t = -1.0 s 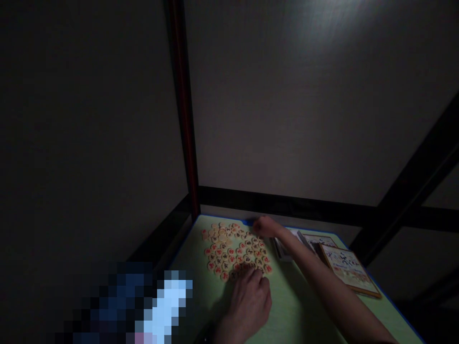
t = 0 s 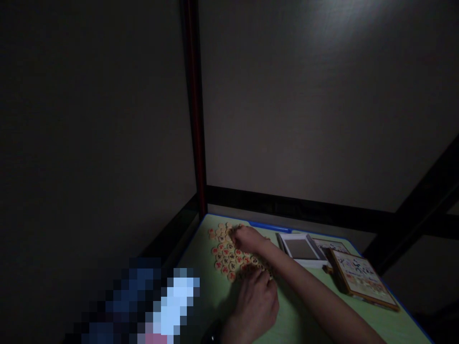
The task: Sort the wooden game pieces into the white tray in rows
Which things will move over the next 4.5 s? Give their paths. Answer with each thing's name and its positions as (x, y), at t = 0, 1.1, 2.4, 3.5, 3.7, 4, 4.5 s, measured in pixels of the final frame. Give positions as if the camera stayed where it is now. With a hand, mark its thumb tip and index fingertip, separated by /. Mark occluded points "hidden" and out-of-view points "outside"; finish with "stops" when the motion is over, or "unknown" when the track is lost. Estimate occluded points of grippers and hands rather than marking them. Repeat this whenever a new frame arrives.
right hand: (238, 243)/(234, 245) (230, 239)/(227, 240) (238, 236)/(232, 239) (241, 237)/(237, 242) (225, 240)/(219, 241) (223, 240)/(215, 242) (216, 243)/(213, 248)

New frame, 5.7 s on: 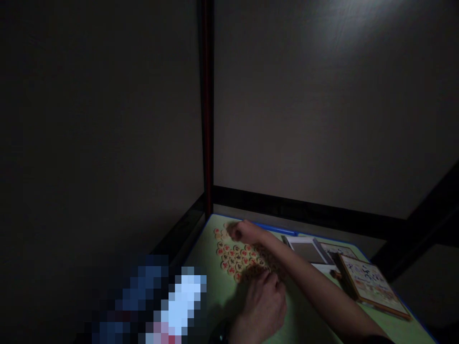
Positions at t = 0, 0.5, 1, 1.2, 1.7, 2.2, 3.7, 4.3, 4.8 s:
round wooden game piece: hidden hidden hidden hidden hidden hidden hidden (265, 230) (278, 242)
left hand: (281, 297)/(281, 292) (280, 294)/(279, 292) (279, 295)/(280, 287) (281, 296)/(281, 289) (280, 295)/(279, 291) (280, 295)/(279, 291) (280, 303)/(284, 283) (237, 234)/(240, 234) (233, 228)/(235, 227)
right hand: (240, 238)/(233, 241) (246, 243)/(239, 246) (233, 233)/(229, 234) (236, 231)/(230, 234) (243, 238)/(236, 241) (240, 226)/(234, 225) (218, 221)/(219, 217) (265, 231)/(262, 226) (277, 244)/(274, 237)

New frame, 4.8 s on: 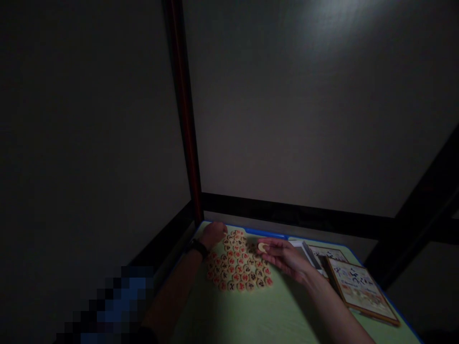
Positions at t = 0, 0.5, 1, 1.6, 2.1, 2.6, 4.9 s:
round wooden game piece: (263, 247) (266, 248) (266, 248) (265, 247) (265, 248) (256, 251) (254, 252)
left hand: (222, 234)/(226, 233) (225, 230)/(230, 230) (224, 230)/(230, 231) (226, 237)/(230, 238) (221, 234)/(225, 237) (256, 259)/(256, 252) (224, 241)/(225, 240)
right hand: (262, 249)/(260, 242) (266, 250)/(263, 242) (266, 251)/(262, 242) (266, 251)/(262, 242) (265, 250)/(262, 242) (256, 253)/(256, 246) (251, 249)/(252, 249)

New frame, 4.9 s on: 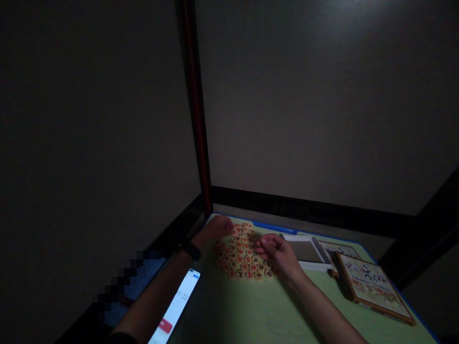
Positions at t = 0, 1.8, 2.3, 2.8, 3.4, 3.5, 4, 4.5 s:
left hand: (232, 232)/(234, 232) (220, 228)/(225, 229) (245, 232)/(249, 232) unknown
right hand: (260, 241)/(261, 241) (249, 225)/(246, 222) (249, 225)/(251, 221) (254, 224)/(254, 222) (267, 230)/(261, 235) (265, 230)/(261, 236) (233, 223)/(227, 225) (226, 222)/(221, 221)

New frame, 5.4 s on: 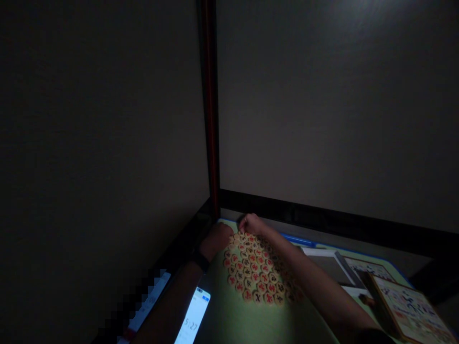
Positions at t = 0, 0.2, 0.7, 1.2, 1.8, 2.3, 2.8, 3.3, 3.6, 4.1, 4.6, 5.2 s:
left hand: (228, 237)/(230, 240) (228, 237)/(230, 238) (229, 237)/(231, 238) (216, 242)/(218, 246) (216, 256)/(221, 259) (214, 259)/(219, 261) (221, 243)/(225, 245) unknown
right hand: (245, 230)/(238, 234) (241, 234)/(233, 235) (238, 236)/(232, 235) (237, 241)/(230, 239) (243, 250)/(235, 254) (241, 247)/(234, 253) (236, 241)/(230, 244) (239, 242)/(228, 242) (234, 244)/(228, 244) (237, 241)/(231, 242) (235, 245)/(227, 245) (242, 238)/(231, 236)

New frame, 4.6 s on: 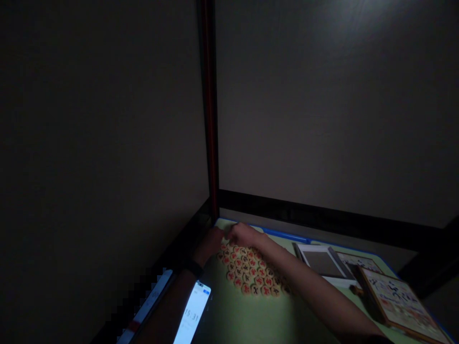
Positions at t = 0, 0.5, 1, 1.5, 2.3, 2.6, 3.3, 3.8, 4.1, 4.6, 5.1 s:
white cardboard tray: (324, 263) (324, 263) (324, 263) (324, 263) (317, 264) (318, 262) outside outside outside outside outside
left hand: (220, 240)/(225, 242) (226, 238)/(232, 239) (226, 240)/(233, 233) (222, 242)/(224, 246) (285, 284)/(289, 284) (301, 298)/(303, 296) (309, 308)/(309, 308) (316, 320)/(319, 329) (309, 304)/(306, 307) (251, 293)/(249, 283) (268, 293)/(265, 299)
right hand: (234, 243)/(226, 243) (241, 236)/(230, 235) (242, 228)/(233, 225) (237, 232)/(230, 236) (319, 270)/(311, 266) (331, 281)/(324, 277) outside (324, 276)/(319, 277) (326, 284)/(320, 275) (320, 330)/(314, 334) (312, 330)/(308, 341)

